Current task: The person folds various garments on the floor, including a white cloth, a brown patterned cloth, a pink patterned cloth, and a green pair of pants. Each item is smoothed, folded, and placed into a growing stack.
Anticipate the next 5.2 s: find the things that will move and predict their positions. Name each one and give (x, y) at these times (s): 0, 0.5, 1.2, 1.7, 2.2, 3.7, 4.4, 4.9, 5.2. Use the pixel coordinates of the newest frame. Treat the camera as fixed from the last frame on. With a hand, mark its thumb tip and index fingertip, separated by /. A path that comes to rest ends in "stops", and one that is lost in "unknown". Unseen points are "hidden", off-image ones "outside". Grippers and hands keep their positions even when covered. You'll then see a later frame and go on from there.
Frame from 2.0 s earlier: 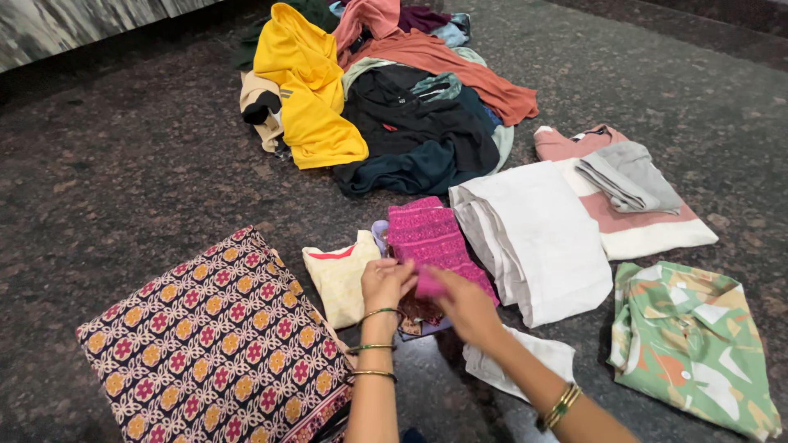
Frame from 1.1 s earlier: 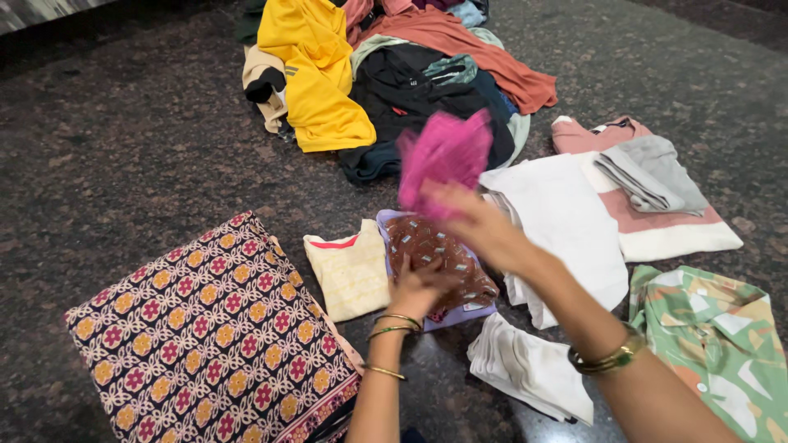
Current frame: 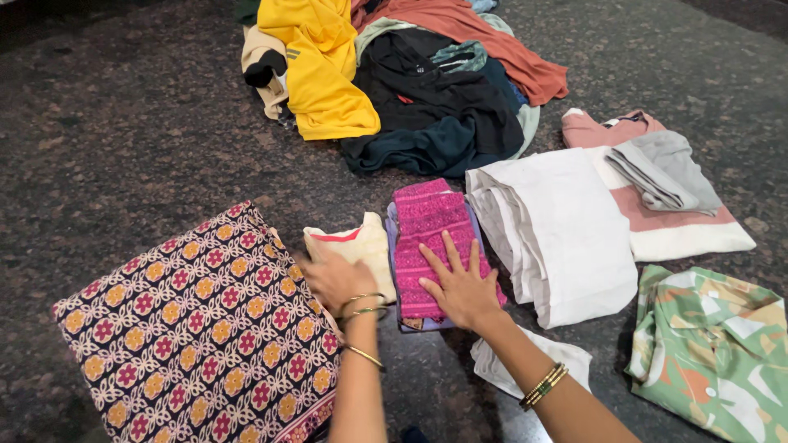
pink patterned cloth: (437, 240) (437, 240) (437, 240) (468, 298) (445, 277) (569, 260) (607, 249) (484, 248) (452, 259)
cream top with red collar: (353, 255) (362, 224) (437, 252) (444, 252) (392, 246) (541, 208) (565, 204) (472, 199) (446, 208)
folded lavender and brown clothes: (425, 324) (425, 324) (425, 324) (459, 341) (481, 330) (589, 272) (604, 280) (536, 214) (504, 227)
small white cloth: (536, 363) (536, 363) (533, 376) (520, 389) (614, 264) hidden hidden hidden hidden
large folded white cloth: (554, 234) (554, 234) (554, 234) (554, 234) (554, 234) (554, 234) (634, 296) (513, 291) (483, 300)
left hand: (367, 262)/(325, 246) (366, 217)/(358, 209) (424, 259)/(370, 252) (434, 262)/(412, 255) (387, 261)/(395, 241) (523, 196)/(511, 190) (574, 252)/(561, 210) (473, 230)/(454, 211) (444, 234)/(418, 194)
right hand: (421, 287)/(422, 248) (419, 287)/(421, 250) (540, 373)/(524, 339) (519, 389)/(506, 364) (629, 252)/(600, 232) (542, 185)/(553, 152) (613, 206)/(609, 192) (463, 283)/(485, 268) (485, 259)/(520, 247)

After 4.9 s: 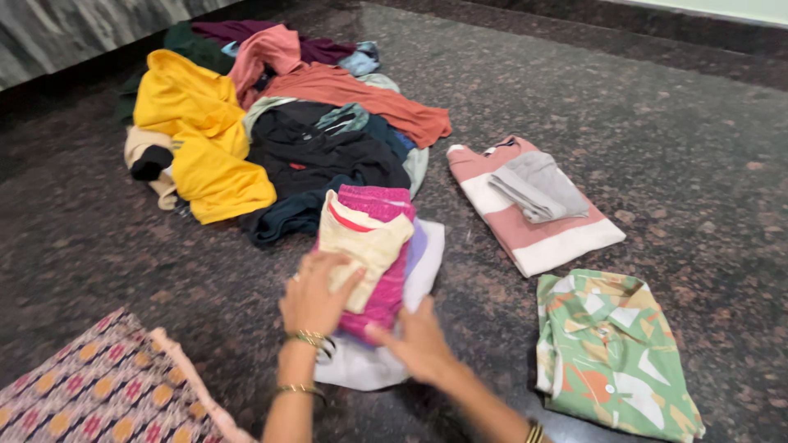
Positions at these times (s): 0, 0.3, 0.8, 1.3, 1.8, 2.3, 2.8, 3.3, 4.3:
pink patterned cloth: (384, 289) (354, 308) (345, 339) (319, 343) (301, 354) (301, 354) (301, 354) hidden hidden
cream top with red collar: (361, 246) (338, 261) (283, 311) (252, 315) (242, 324) (242, 324) (242, 324) hidden hidden
folded lavender and brown clothes: (416, 249) (392, 266) (338, 393) (328, 383) (299, 392) (299, 392) (299, 392) hidden hidden
large folded white cloth: (388, 332) (354, 351) (326, 398) (305, 424) (321, 402) (321, 402) (321, 402) hidden hidden
green patterned shirt: (613, 351) (613, 351) (613, 351) (613, 351) (560, 338) (398, 283) (416, 260) stops
left hand: (364, 277)/(347, 262) (342, 285)/(312, 252) (314, 293)/(261, 270) (300, 294)/(235, 272) (494, 358)/(480, 310) (426, 338)/(425, 311) (570, 364)/(572, 316) outside outside
right hand: (375, 328)/(399, 306) (391, 299)/(425, 278) (335, 282)/(334, 252) (371, 342)/(380, 319) (581, 370)/(598, 332) (442, 288)/(444, 257) (590, 373)/(586, 321) outside outside

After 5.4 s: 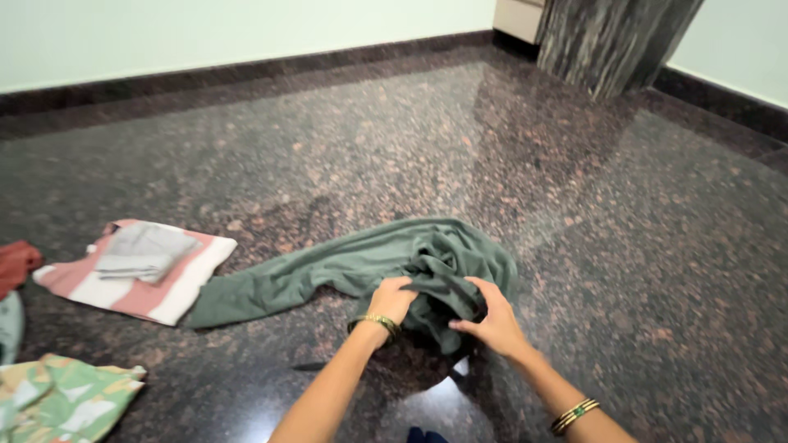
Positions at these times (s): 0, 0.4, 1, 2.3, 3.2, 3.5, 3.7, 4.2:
dark green pants: (400, 268) (368, 284) (169, 425) hidden hidden outside outside hidden
left hand: (416, 292)/(414, 285) (266, 178)/(280, 165) outside/(6, 131) outside unknown
right hand: (461, 318)/(474, 276) (504, 187)/(499, 174) (472, 43)/(460, 28) outside unknown

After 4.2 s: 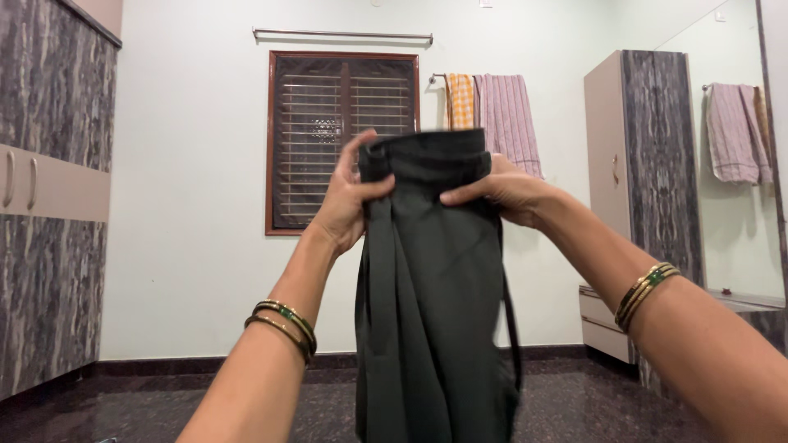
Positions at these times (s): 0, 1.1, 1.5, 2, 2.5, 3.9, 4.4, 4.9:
dark green pants: (433, 289) (434, 359) (408, 346) (411, 346) (443, 367) (438, 393) (500, 379) (478, 375)
left hand: (392, 181)/(372, 133) (365, 246)/(398, 250) (332, 227)/(363, 227) (336, 229)/(360, 231) (358, 251)/(358, 248) (370, 294)/(347, 273) (395, 325)/(385, 320) (399, 245)/(417, 260)
right hand: (447, 197)/(450, 163) (487, 236)/(469, 241) (500, 320)/(483, 281) (483, 272)/(488, 260) (520, 236)/(505, 241) (491, 259)/(485, 269) (497, 220)/(493, 231) (540, 232)/(525, 240)

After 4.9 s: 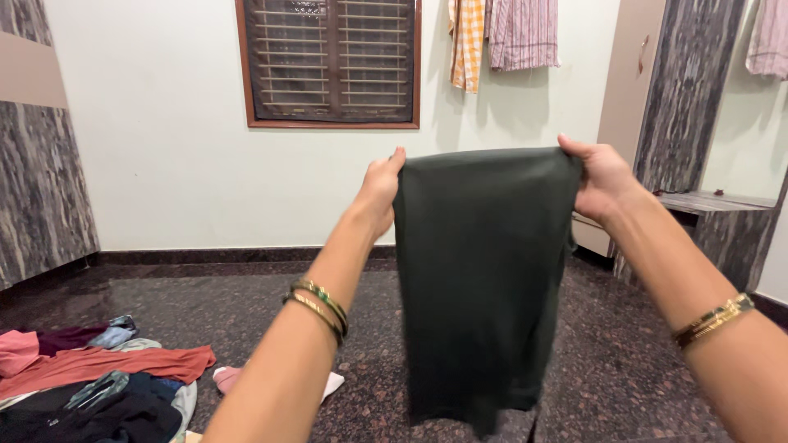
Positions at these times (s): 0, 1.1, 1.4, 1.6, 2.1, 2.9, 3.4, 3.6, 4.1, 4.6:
dark green pants: (480, 283) (446, 297) (456, 312) (457, 309) (445, 302) (398, 320) (370, 261) (412, 373) outside outside
left hand: (400, 146)/(420, 164) (390, 180)/(358, 141) (397, 180)/(373, 156) (404, 199)/(397, 170) (396, 215)/(389, 201) (382, 262)/(347, 230) (364, 305)/(365, 276) (427, 415)/(438, 381) outside/(470, 438) outside/(472, 428)
right hand: (565, 130)/(545, 140) (507, 161)/(512, 128) (513, 173)/(508, 161) (504, 196)/(498, 168) (485, 220)/(498, 203) (360, 179)/(367, 175) (492, 213)/(483, 184) (541, 346)/(523, 317) outside outside

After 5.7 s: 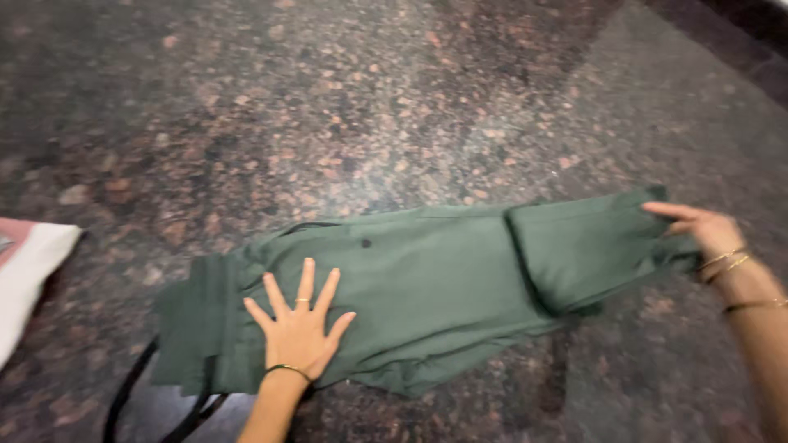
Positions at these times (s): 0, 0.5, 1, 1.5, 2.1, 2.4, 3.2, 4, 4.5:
dark green pants: (412, 295) (397, 286) (380, 300) (377, 291) (370, 303) (378, 302) (431, 305) (424, 302) (436, 298)
left hand: (352, 315)/(336, 267) (422, 299)/(403, 249) (436, 246)/(445, 262) (580, 178)/(556, 179) (460, 262)/(423, 249) (457, 278)/(446, 234) (215, 317)/(162, 309) (152, 377)/(144, 404) (407, 309)/(390, 269)
right hand: (675, 228)/(661, 206) (541, 227)/(540, 203) (443, 287)/(446, 248) (527, 266)/(536, 258) (536, 284)/(538, 265) (535, 286)/(538, 268) (511, 288)/(523, 252) (511, 280)/(523, 245) (510, 277)/(524, 243)

